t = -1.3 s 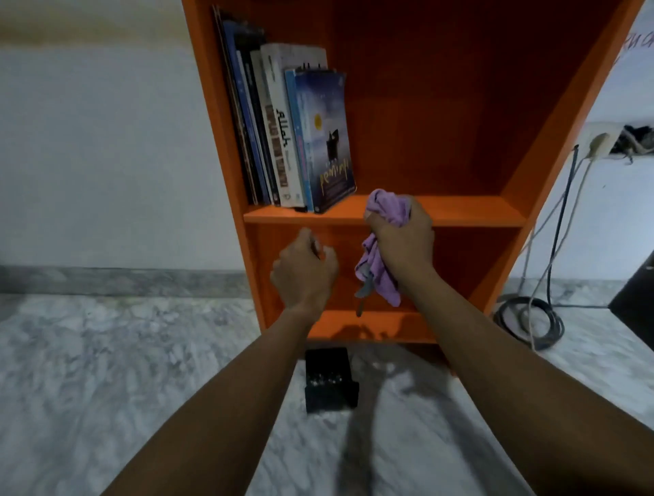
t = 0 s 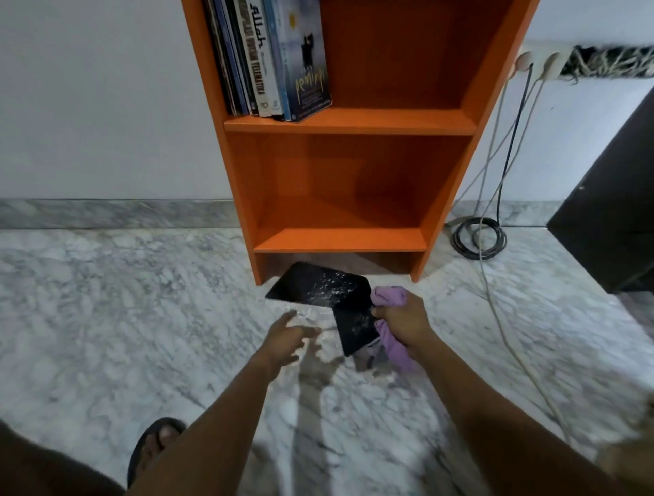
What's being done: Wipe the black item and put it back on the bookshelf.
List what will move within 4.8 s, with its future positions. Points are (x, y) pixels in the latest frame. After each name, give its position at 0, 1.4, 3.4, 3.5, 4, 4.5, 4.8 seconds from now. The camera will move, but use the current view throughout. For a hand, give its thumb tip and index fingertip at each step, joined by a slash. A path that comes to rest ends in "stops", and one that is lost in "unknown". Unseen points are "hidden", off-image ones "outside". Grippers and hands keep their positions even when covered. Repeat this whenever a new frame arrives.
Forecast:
black L-shaped metal bookend: (335, 299) (338, 307) (343, 242) (332, 251) (342, 266) (331, 256) (334, 261)
purple and gray rag: (390, 325) (378, 296) (330, 285) (341, 289) (386, 305) (331, 297) (359, 309)
left hand: (320, 329)/(303, 312) (347, 272)/(367, 295) (320, 248)/(352, 254) (315, 246)/(350, 251) (319, 234)/(350, 248) (306, 242)/(352, 276) (307, 235)/(344, 235)
right hand: (374, 317)/(376, 307) (384, 332)/(355, 302) (336, 268)/(335, 240) (348, 272)/(346, 247) (394, 294)/(391, 269) (326, 311)/(320, 282) (357, 289)/(350, 267)

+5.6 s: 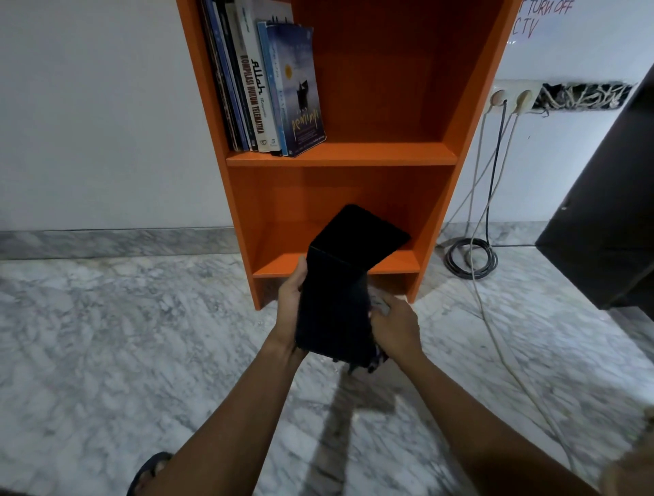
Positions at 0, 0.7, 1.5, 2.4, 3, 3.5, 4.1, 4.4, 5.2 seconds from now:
black L-shaped metal bookend: (341, 284) (333, 283) (306, 269) (336, 277) (302, 261) (337, 325) (336, 328) (334, 307) (325, 301)
purple and gray rag: (377, 332) (352, 269) (367, 315) (380, 323) (313, 297) (361, 303) (353, 290) (387, 296) (386, 298)
left hand: (310, 259)/(342, 254) (310, 260)/(324, 258) (273, 252)/(292, 253) (304, 243)/(320, 248) (290, 252)/(336, 260) (318, 259)/(363, 262) (327, 251)/(361, 258) (304, 240)/(344, 243) (285, 236)/(328, 239)
right hand: (377, 302)/(366, 299) (349, 271)/(340, 257) (366, 313)/(348, 312) (355, 279)/(350, 276) (302, 306)/(302, 270) (355, 256)/(351, 266) (354, 258)/(344, 256) (404, 262)/(395, 258) (394, 271)/(385, 266)

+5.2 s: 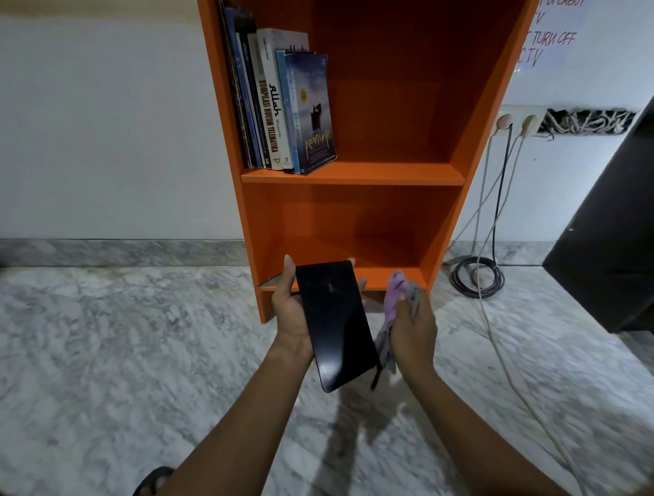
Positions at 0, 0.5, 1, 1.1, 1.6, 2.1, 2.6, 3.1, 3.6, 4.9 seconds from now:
black L-shaped metal bookend: (334, 317) (341, 339) (342, 327) (331, 321) (324, 308) (334, 350) (329, 334) (355, 369) (367, 309) (331, 271)
purple and gray rag: (394, 315) (354, 282) (392, 301) (366, 305) (378, 364) (338, 288) (356, 291) (385, 314) (419, 315) (384, 310)
left hand: (298, 252)/(338, 255) (332, 266)/(367, 274) (305, 263)/(344, 263) (296, 257)/(329, 258) (285, 247)/(321, 250) (331, 269)/(361, 279) (342, 285)/(360, 287) (375, 357)/(392, 361) (339, 288)/(335, 314) (301, 271)/(334, 286)
right hand: (403, 289)/(394, 283) (357, 280)/(353, 255) (389, 284)/(386, 271) (367, 302)/(360, 278) (373, 349)/(357, 328) (338, 290)/(326, 263) (348, 264)/(331, 253) (372, 294)/(359, 290) (424, 278)/(418, 272) (356, 296)/(362, 296)

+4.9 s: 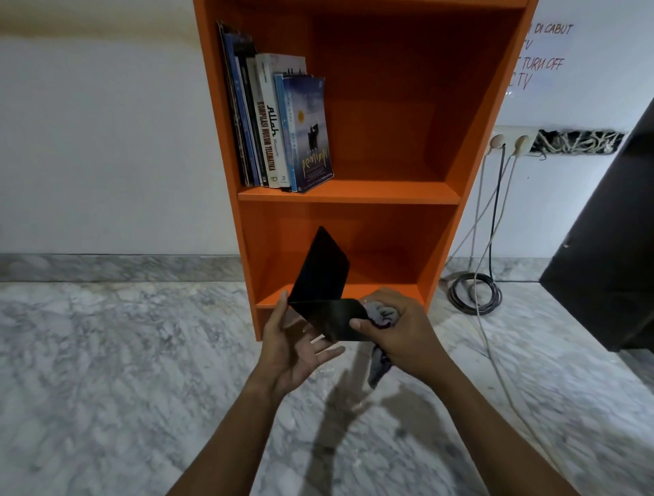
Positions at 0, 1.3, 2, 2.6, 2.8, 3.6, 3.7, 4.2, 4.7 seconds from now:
black L-shaped metal bookend: (327, 291) (326, 216) (358, 145) (362, 150) (345, 153) (364, 169) (364, 171) (372, 144) (356, 177)
purple and gray rag: (381, 332) (384, 291) (384, 203) (400, 208) (387, 212) (401, 215) (401, 216) (358, 175) (390, 226)
left hand: (297, 291)/(330, 306) (285, 213)/(334, 212) (300, 181)/(302, 184) (317, 158)/(331, 173) (312, 154)/(345, 173) (316, 182)/(328, 196) (319, 186)/(326, 197) (329, 179)/(333, 197) (315, 185)/(319, 195)
right hand: (353, 318)/(359, 317) (347, 241)/(354, 256) (379, 154)/(389, 169) (380, 168)/(406, 167) (362, 169)/(382, 180) (377, 176)/(395, 184) (382, 180)/(397, 182) (346, 180)/(363, 161) (385, 215)/(369, 207)

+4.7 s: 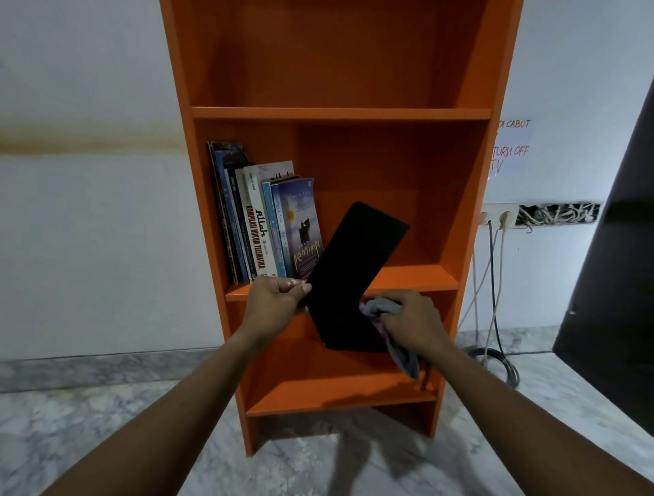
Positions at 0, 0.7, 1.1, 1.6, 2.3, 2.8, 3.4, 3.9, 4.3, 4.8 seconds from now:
black L-shaped metal bookend: (349, 276) (355, 251) (346, 253) (337, 255) (336, 263) (326, 247) (382, 244) (341, 261) stops
purple and gray rag: (390, 327) (387, 313) (388, 315) (364, 260) (390, 262) (370, 309) (400, 319) (358, 315) (353, 307) (358, 309)
left hand: (306, 287)/(311, 296) (299, 268)/(331, 277) (301, 263)/(356, 282) (309, 266)/(347, 281) (293, 266)/(331, 284) (279, 246)/(325, 262) (282, 260)/(288, 273) (297, 247)/(225, 235) (296, 247)/(234, 244) (294, 244)/(236, 244)
right hand: (383, 313)/(366, 308) (371, 275)/(364, 269) (360, 273)/(356, 265) (365, 255)/(365, 231) (397, 262)/(389, 240) (373, 295)/(370, 292) (400, 261)/(408, 282) (355, 254)/(355, 246) (346, 256)/(350, 247) (349, 264)/(354, 268)

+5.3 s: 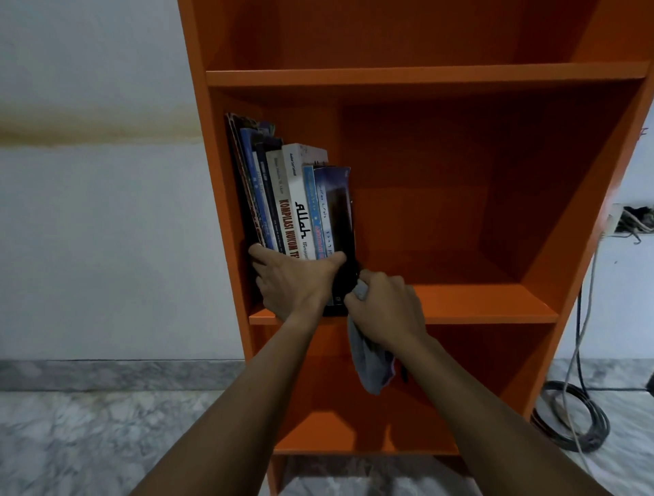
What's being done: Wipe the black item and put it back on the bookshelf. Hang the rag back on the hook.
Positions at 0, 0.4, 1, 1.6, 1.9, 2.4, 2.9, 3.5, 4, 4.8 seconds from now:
black L-shaped metal bookend: (345, 245) (334, 249) (322, 263) (320, 260) (319, 254) (319, 254) (319, 254) (319, 254) hidden hidden
purple and gray rag: (370, 343) (361, 346) (337, 344) (328, 345) (336, 368) (391, 425) (363, 404) (337, 412) (259, 256) hidden
row of books: (293, 208) (291, 213) (289, 223) (292, 221) (292, 221) (292, 221) (292, 221) (292, 221) (292, 221) hidden
left hand: (338, 249)/(266, 244) (333, 262)/(259, 255) (260, 273)/(257, 271) (271, 303)/(258, 293) (297, 338)/(299, 352) (343, 359)/(361, 393) (311, 345)/(331, 345) (299, 318)/(324, 324) (212, 200)/(247, 209) unknown
right hand: (354, 291)/(360, 296) (339, 293)/(347, 299) (315, 298)/(317, 293) (312, 302)/(319, 292) (324, 328)/(324, 263) (412, 404)/(424, 324) (400, 369)/(408, 370) (381, 317)/(393, 323) (274, 197)/(272, 194) unknown

